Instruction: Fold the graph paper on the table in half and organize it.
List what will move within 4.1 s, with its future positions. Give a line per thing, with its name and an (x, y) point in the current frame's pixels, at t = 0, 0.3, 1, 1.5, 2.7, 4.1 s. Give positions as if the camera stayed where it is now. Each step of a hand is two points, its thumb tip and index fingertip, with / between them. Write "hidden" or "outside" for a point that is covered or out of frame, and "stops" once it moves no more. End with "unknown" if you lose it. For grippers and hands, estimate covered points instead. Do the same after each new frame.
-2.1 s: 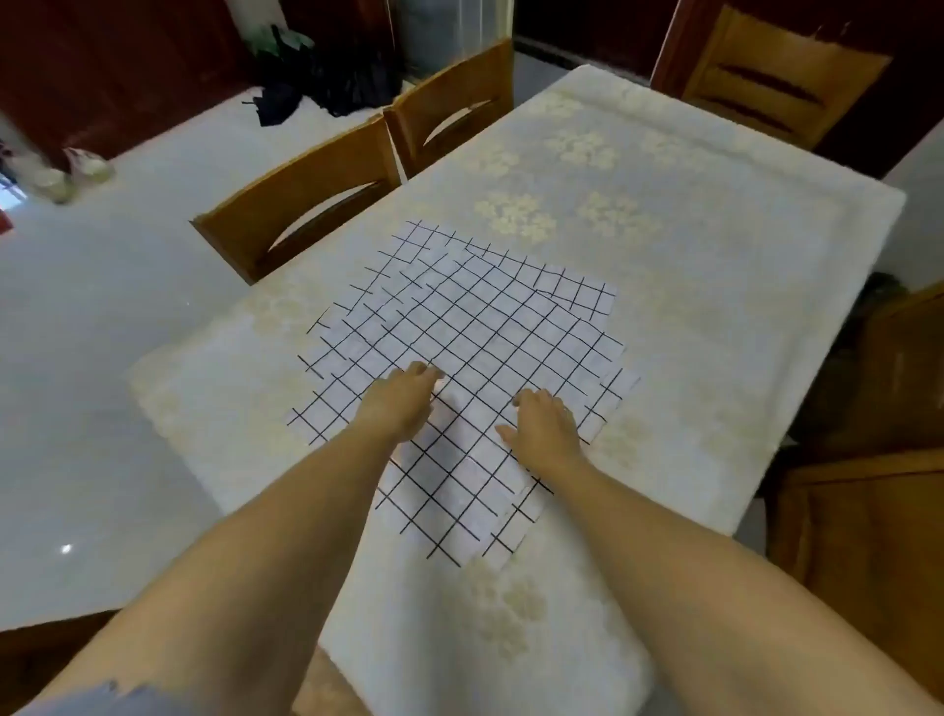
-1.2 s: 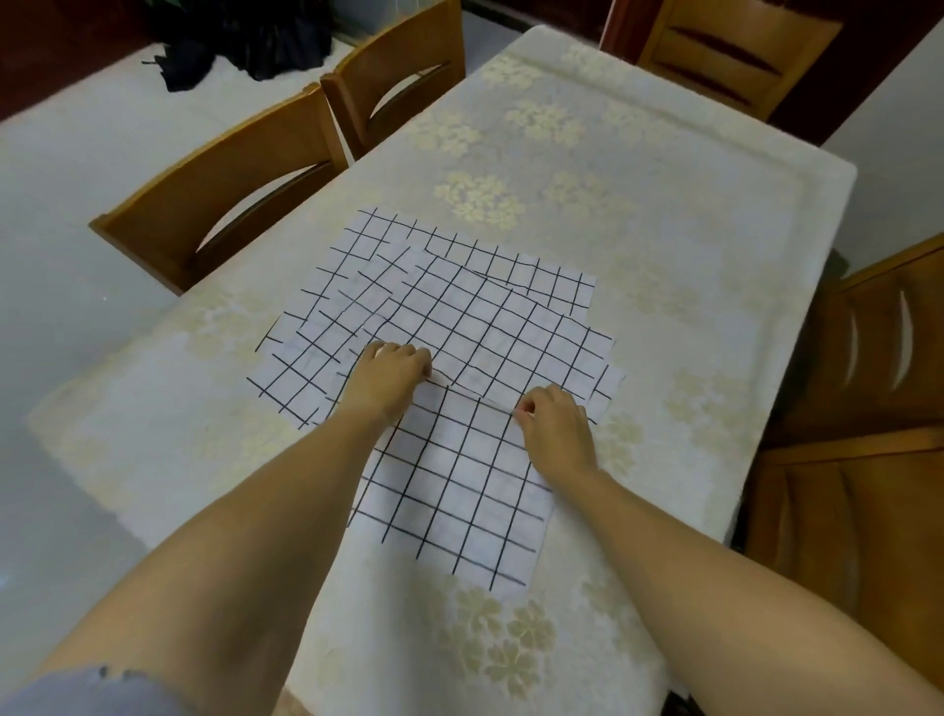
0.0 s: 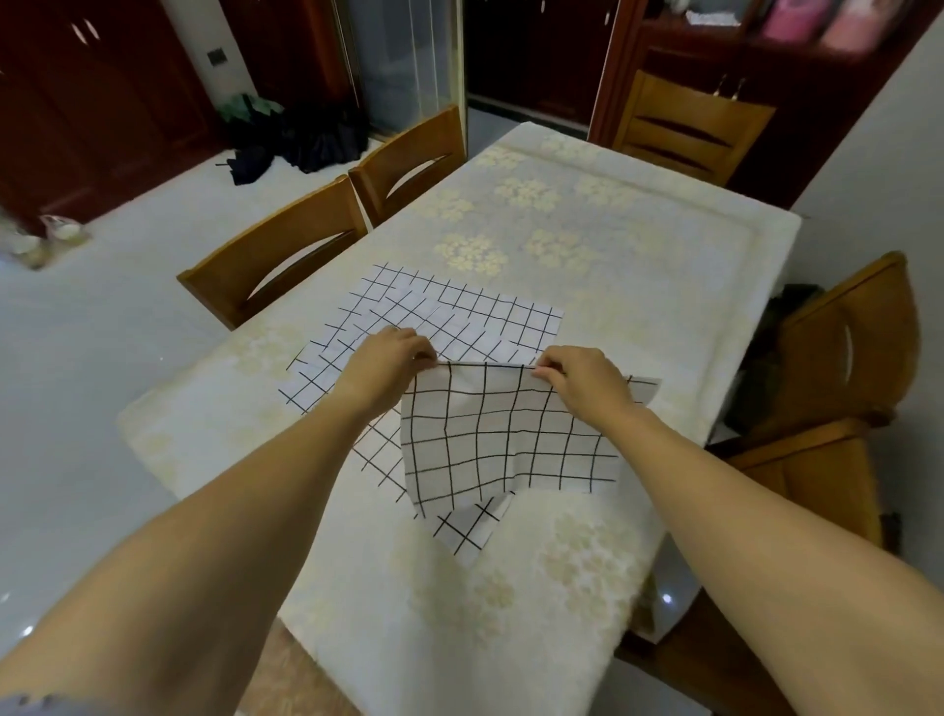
white black-grid sheet: (509, 421) (506, 444) (498, 437) (488, 427) (477, 356) (474, 351)
left hand: (431, 358)/(430, 354) (469, 356)/(465, 357) (447, 330)/(455, 320) (445, 329)/(448, 331) (431, 274)/(430, 272) (420, 313)/(420, 318)
right hand: (535, 368)/(540, 378) (500, 387)/(515, 359) (488, 363)/(493, 369) (492, 378)/(505, 376) (528, 343)/(532, 347) (550, 328)/(549, 340)

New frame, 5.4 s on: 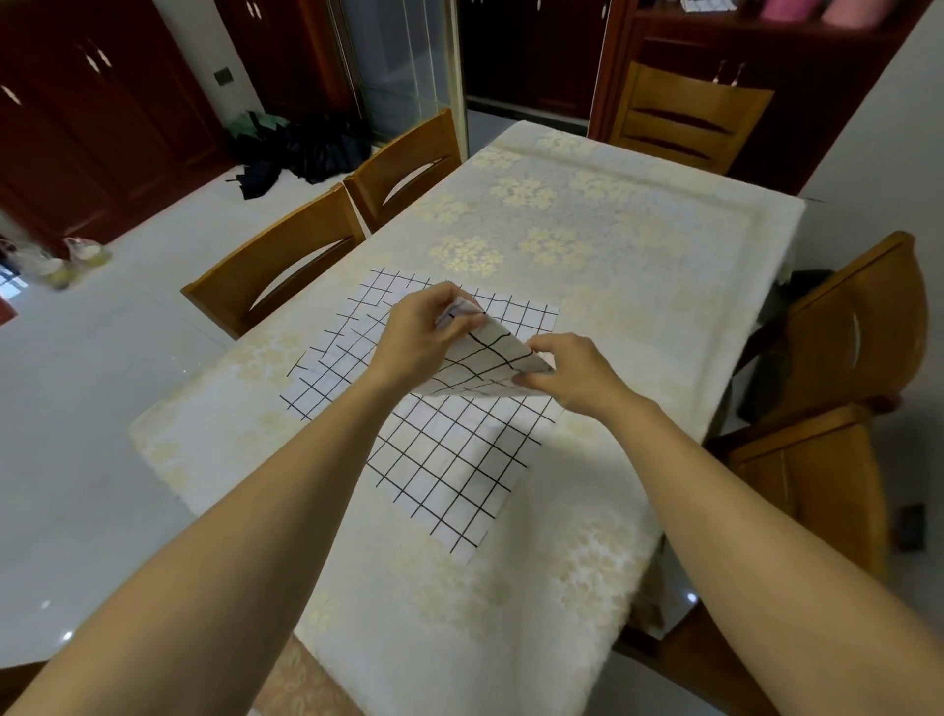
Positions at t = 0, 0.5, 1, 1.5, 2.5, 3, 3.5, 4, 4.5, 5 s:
white black-grid sheet: (482, 363) (507, 432) (470, 486) (250, 677) (60, 673) outside outside outside (75, 162) (231, 85)
left hand: (480, 315)/(476, 316) (508, 417)/(491, 368) (468, 448)/(469, 447) (221, 612)/(231, 623) outside/(4, 634) outside outside outside/(18, 250) (88, 145)/(106, 147) (240, 70)/(252, 54)
right hand: (513, 380)/(513, 364) (511, 379)/(516, 401) (461, 431)/(478, 439) (285, 598)/(309, 625) (162, 596)/(172, 649) outside outside (45, 262)/(53, 269) (114, 159)/(129, 159) (272, 91)/(287, 78)

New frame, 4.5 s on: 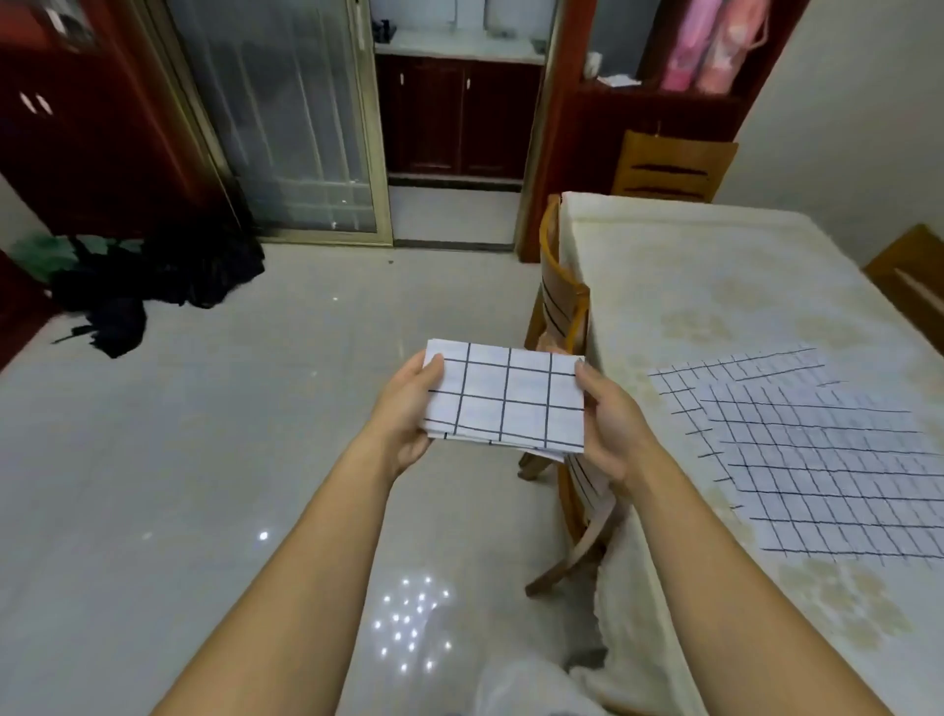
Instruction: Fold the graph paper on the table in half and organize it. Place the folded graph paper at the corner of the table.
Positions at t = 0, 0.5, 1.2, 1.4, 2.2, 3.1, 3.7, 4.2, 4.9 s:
white black-grid sheet: (504, 396) (521, 236) (541, 148) (560, 147) (602, 198) (600, 210) stops
left hand: (444, 363)/(459, 356) (488, 203)/(492, 181) (526, 126)/(532, 119) (552, 126)/(559, 118) (601, 184)/(613, 181) (594, 206)/(616, 203) (609, 189)/(622, 192) (621, 179)/(633, 185) (613, 238)/(635, 245)
right hand: (573, 367)/(547, 360) (565, 221)/(571, 203) (576, 142)/(574, 130) (593, 145)/(593, 136) (616, 204)/(634, 206) (594, 209)/(609, 214) (611, 195)/(632, 208) (622, 185)/(634, 202) (608, 261)/(623, 283)

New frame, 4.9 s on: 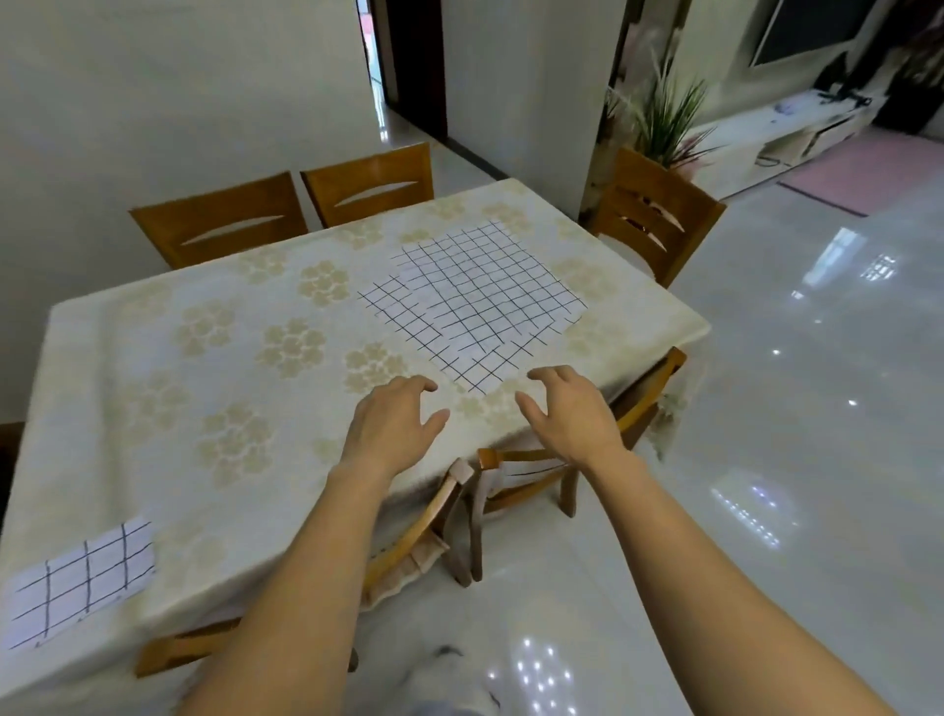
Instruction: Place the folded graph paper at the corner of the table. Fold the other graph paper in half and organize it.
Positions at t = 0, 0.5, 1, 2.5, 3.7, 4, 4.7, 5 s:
white black-grid sheet: (490, 288) (490, 288) (490, 288) (487, 276) (508, 283) (532, 294) (555, 294) (541, 283)
left hand: (444, 409)/(432, 385) (606, 305)/(592, 293) (663, 265)/(640, 264) (569, 277)/(542, 279) (549, 265)/(537, 282) (554, 282)/(547, 294) (562, 249)/(555, 255) (570, 249)/(564, 253)
right hand: (520, 393)/(532, 375) (653, 307)/(656, 299) (686, 260)/(676, 256) (534, 249)/(528, 251) (556, 271)/(557, 272) (588, 280)/(586, 280) (563, 252)/(550, 256) (550, 223)/(543, 227)

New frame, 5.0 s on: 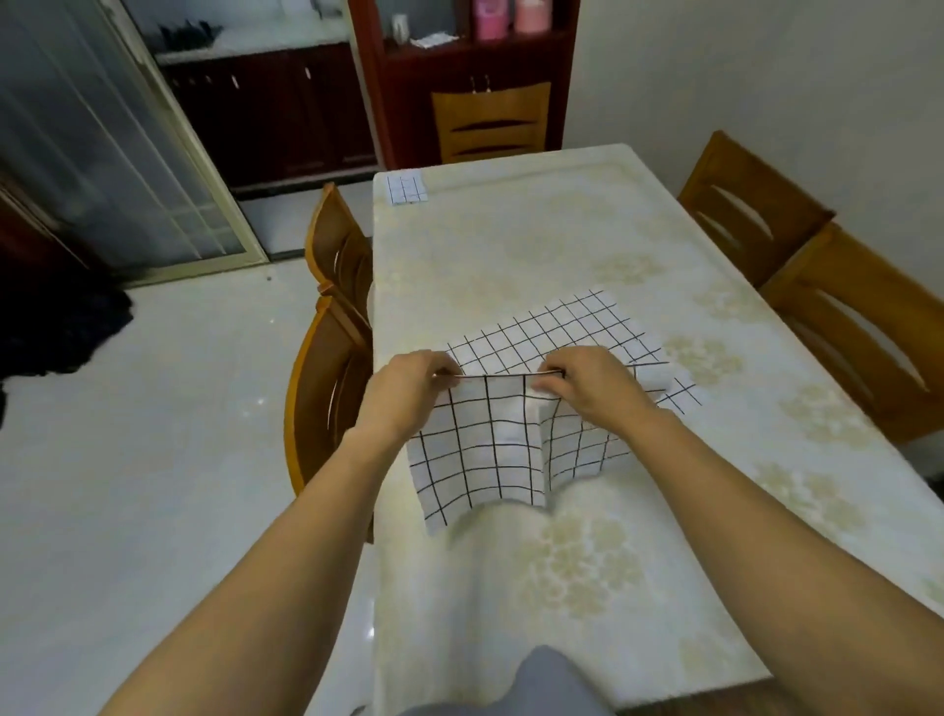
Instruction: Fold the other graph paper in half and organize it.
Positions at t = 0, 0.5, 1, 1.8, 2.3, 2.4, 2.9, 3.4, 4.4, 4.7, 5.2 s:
white black-grid sheet: (524, 435) (538, 418) (543, 413) (527, 400) (536, 390) (538, 387) (556, 381) (561, 368) (553, 380) (555, 384) (523, 379)
left hand: (454, 374)/(458, 374) (526, 384)/(532, 334) (508, 368)/(504, 369) (530, 324)/(528, 321) (520, 316)/(514, 326) (521, 316)/(512, 325) (528, 325)/(488, 344) (533, 332)/(498, 331) (548, 350)/(538, 351) (531, 362)/(523, 360) (486, 333)/(485, 346)
right hand: (531, 380)/(542, 383) (533, 371)/(543, 380) (612, 364)/(619, 368) (542, 353)/(574, 374) (563, 366)/(591, 377) (566, 368)/(603, 377) (595, 349)/(612, 366) (595, 348)/(617, 356) (578, 314)/(561, 307) (584, 328)/(577, 326) (588, 330)/(613, 365)

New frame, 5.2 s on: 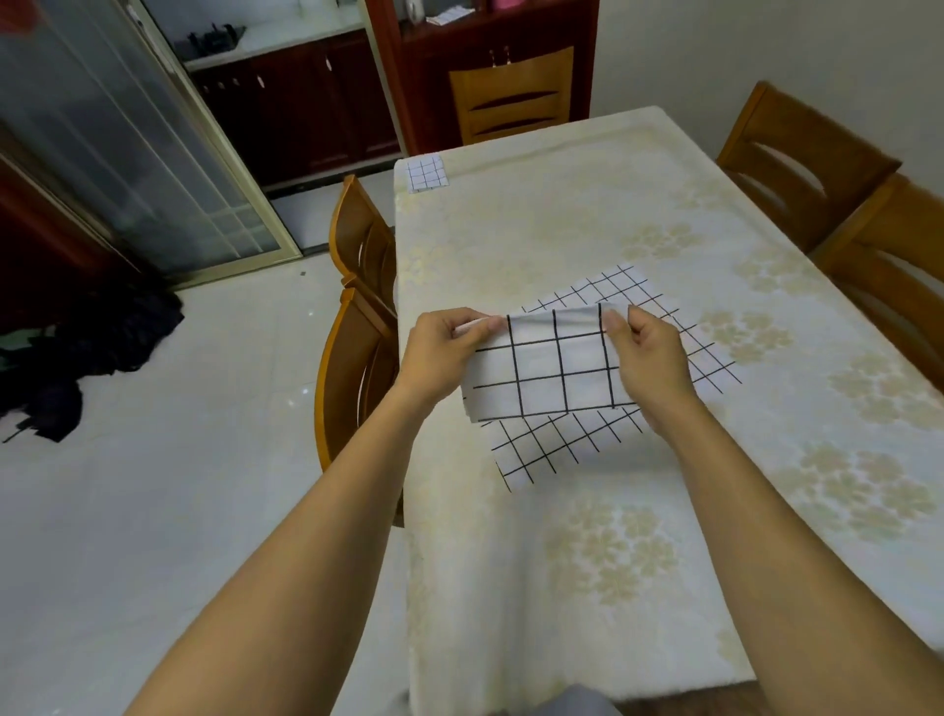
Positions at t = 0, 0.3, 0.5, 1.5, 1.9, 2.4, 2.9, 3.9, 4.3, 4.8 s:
white black-grid sheet: (543, 363) (527, 370) (456, 385) (223, 363) (231, 239) (271, 175) (320, 133) (422, 161) stops
left hand: (499, 318)/(500, 331) (487, 344)/(494, 355) (405, 352)/(405, 393) (177, 327)/(201, 336) (189, 208)/(202, 231) (244, 149)/(255, 156) (313, 114)/(321, 112) (417, 146)/(426, 146) (420, 163)/(428, 156) (427, 159)/(446, 152)
right hand: (608, 309)/(634, 346) (602, 328)/(609, 366) (529, 347)/(538, 386) (273, 336)/(268, 367) (279, 217)/(268, 240) (294, 159)/(296, 165) (331, 123)/(337, 120) (428, 174)/(435, 174) (434, 171)/(438, 181) (430, 172)/(448, 164)

